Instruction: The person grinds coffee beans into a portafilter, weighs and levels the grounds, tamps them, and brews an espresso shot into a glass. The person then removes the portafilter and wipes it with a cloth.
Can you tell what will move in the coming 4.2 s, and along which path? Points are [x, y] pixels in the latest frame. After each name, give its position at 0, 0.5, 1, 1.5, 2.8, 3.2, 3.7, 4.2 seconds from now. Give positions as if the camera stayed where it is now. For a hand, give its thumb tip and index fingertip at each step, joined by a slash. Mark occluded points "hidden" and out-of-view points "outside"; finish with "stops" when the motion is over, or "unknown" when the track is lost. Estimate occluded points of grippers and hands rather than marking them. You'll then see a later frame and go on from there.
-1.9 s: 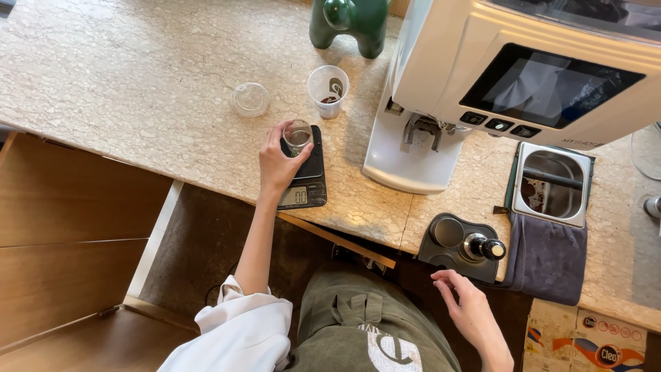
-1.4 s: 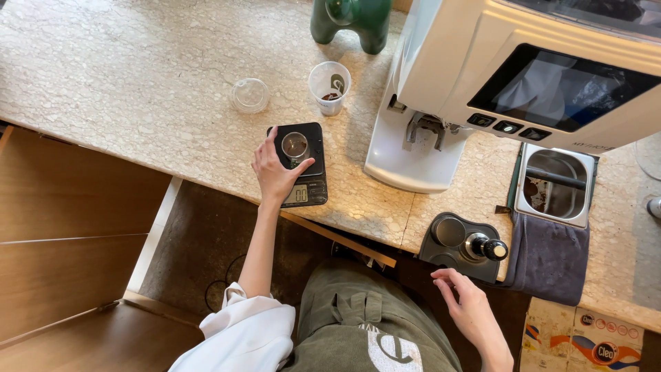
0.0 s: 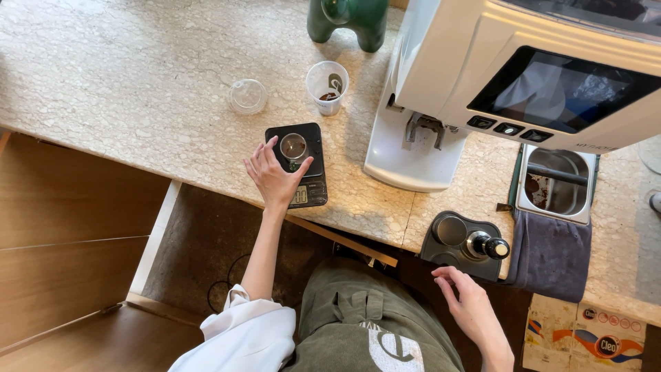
small glass cup with green handle: [293, 148] [289, 140] [369, 143] [430, 131] stops
left hand: [311, 158]/[274, 139] [303, 146]/[281, 130] [389, 156]/[375, 123] [443, 136]/[419, 116] stops
right hand: [439, 281]/[433, 279] [439, 281]/[433, 278] [439, 281]/[432, 279] [453, 270]/[445, 265] [571, 162]/[587, 120] [575, 163]/[590, 125] [577, 165]/[595, 125] [588, 164]/[601, 125]

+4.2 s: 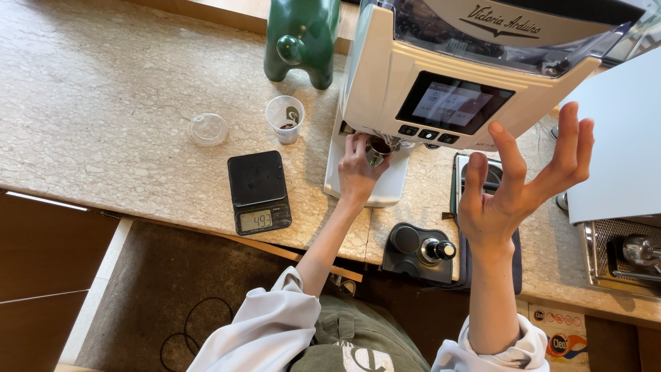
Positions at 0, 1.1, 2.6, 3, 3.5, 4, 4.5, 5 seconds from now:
small glass cup with green handle: [379, 149] [379, 148] [380, 148] [380, 147] [382, 150] [384, 159] [263, 173] [261, 174]
left hand: [392, 154]/[368, 138] [392, 154]/[366, 137] [392, 154]/[366, 137] [392, 155]/[365, 137] [395, 160]/[368, 139] [392, 176]/[376, 142] [275, 182]/[253, 167] [230, 183]/[209, 164]
right hand: [490, 153]/[492, 125] [485, 151]/[488, 127] [472, 146]/[473, 115] [496, 163]/[501, 138] [514, 183]/[526, 161] [509, 186]/[528, 173] [456, 220]/[463, 209] [409, 223]/[408, 214]

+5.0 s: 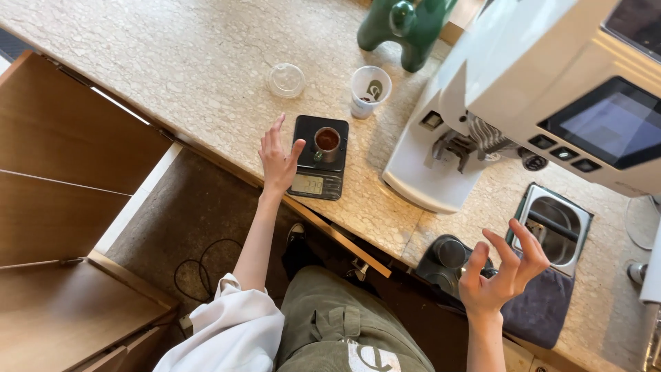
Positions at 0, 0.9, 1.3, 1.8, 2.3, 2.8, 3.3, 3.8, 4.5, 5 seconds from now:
small metal spoon: [369, 97] [369, 97] [372, 105] [379, 98] [338, 135] [341, 142] [361, 131] [374, 89] [341, 143] [347, 143]
left hand: [301, 141]/[284, 116] [344, 116]/[339, 70] [367, 119]/[370, 81] [338, 105]/[334, 57] [272, 101]/[273, 90] [268, 105]/[269, 94] stops
right hand: [486, 243]/[487, 232] [373, 112]/[374, 107] [375, 113]/[382, 106] [393, 102]/[395, 108] [348, 139]/[347, 143] [357, 148]/[357, 148] [379, 137]/[377, 139] [385, 100]/[386, 104] [351, 145]/[353, 150] [363, 147]/[362, 149]

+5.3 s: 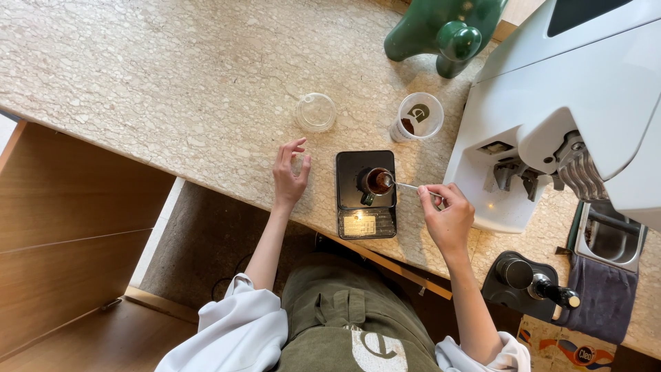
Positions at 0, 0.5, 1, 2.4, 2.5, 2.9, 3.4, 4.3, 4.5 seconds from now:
small metal spoon: [402, 185] [412, 172] [425, 131] [402, 184] [400, 185] [394, 188] [400, 184] stops
right hand: [421, 190]/[421, 191] [434, 179]/[433, 179] [444, 141]/[446, 147] [424, 189]/[424, 190] [420, 189]/[418, 190] [409, 189]/[409, 193] [421, 189]/[421, 189] [413, 189]/[413, 191] [415, 188]/[416, 190]

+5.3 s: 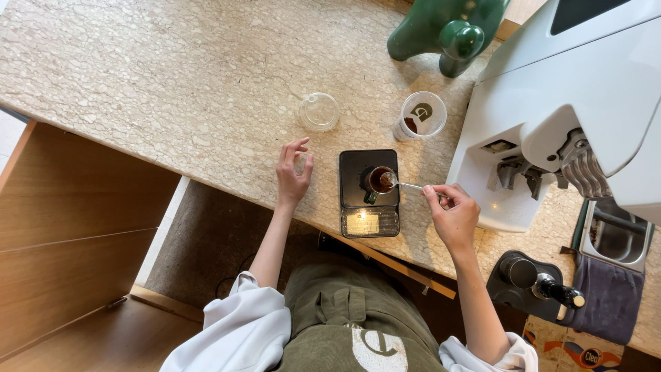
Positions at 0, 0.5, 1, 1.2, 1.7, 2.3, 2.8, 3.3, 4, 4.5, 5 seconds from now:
small glass cup with green handle: [380, 181] [380, 181] [378, 179] [388, 181] [553, 330] [632, 316] [643, 297] [581, 212] outside outside outside
small metal spoon: [405, 185] [431, 127] [425, 122] [442, 126] hidden hidden hidden hidden hidden hidden hidden
left hand: [311, 155]/[309, 139] [324, 156]/[322, 142] [384, 196]/[381, 162] [395, 197]/[396, 165] [558, 359]/[571, 327] [641, 330]/[643, 303] [656, 310]/[651, 279] [595, 217]/[580, 201] outside/[660, 232] outside outside
right hand: [426, 189]/[426, 189] [443, 134]/[446, 140] [423, 122]/[427, 120] [442, 152]/[445, 137] outside outside outside outside outside outside outside

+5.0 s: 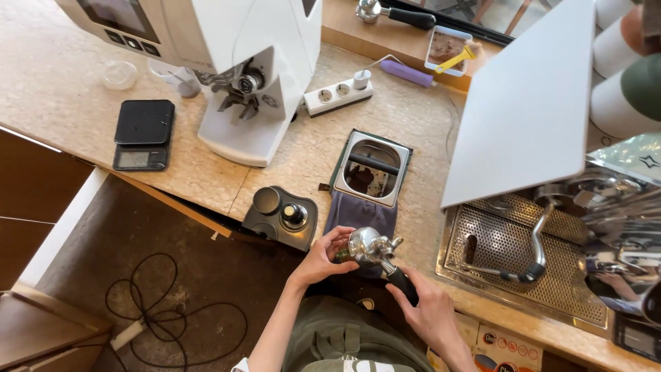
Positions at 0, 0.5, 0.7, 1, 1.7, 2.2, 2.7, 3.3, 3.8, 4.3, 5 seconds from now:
small glass cup with green handle: [349, 251] [351, 211] [356, 212] [356, 216] [360, 224] [358, 224] [355, 222] [324, 186] [330, 169] [323, 158] [325, 147]
steel portafilter with black handle: [382, 260] [360, 246] [360, 249] [360, 253] [361, 259] [360, 260] [360, 257] [361, 249] [363, 245] [373, 247] [373, 246]
left hand: [358, 265]/[358, 233] [350, 199]/[346, 204] [357, 195]/[356, 202] [367, 243]/[362, 197] [362, 245]/[365, 209] [363, 245]/[363, 210] [362, 240]/[356, 204] [332, 189]/[325, 174] [346, 179]/[325, 158] [336, 165]/[317, 148] [352, 177]/[372, 165]
right hand: [389, 287]/[397, 271] [361, 245]/[348, 258] [363, 246]/[346, 258] [364, 252]/[352, 265] [367, 255]/[354, 267] [367, 257]/[354, 269] [366, 257]/[354, 270] [366, 257]/[354, 269] [361, 259]/[365, 262] [367, 263]/[381, 254] [367, 262]/[379, 253]

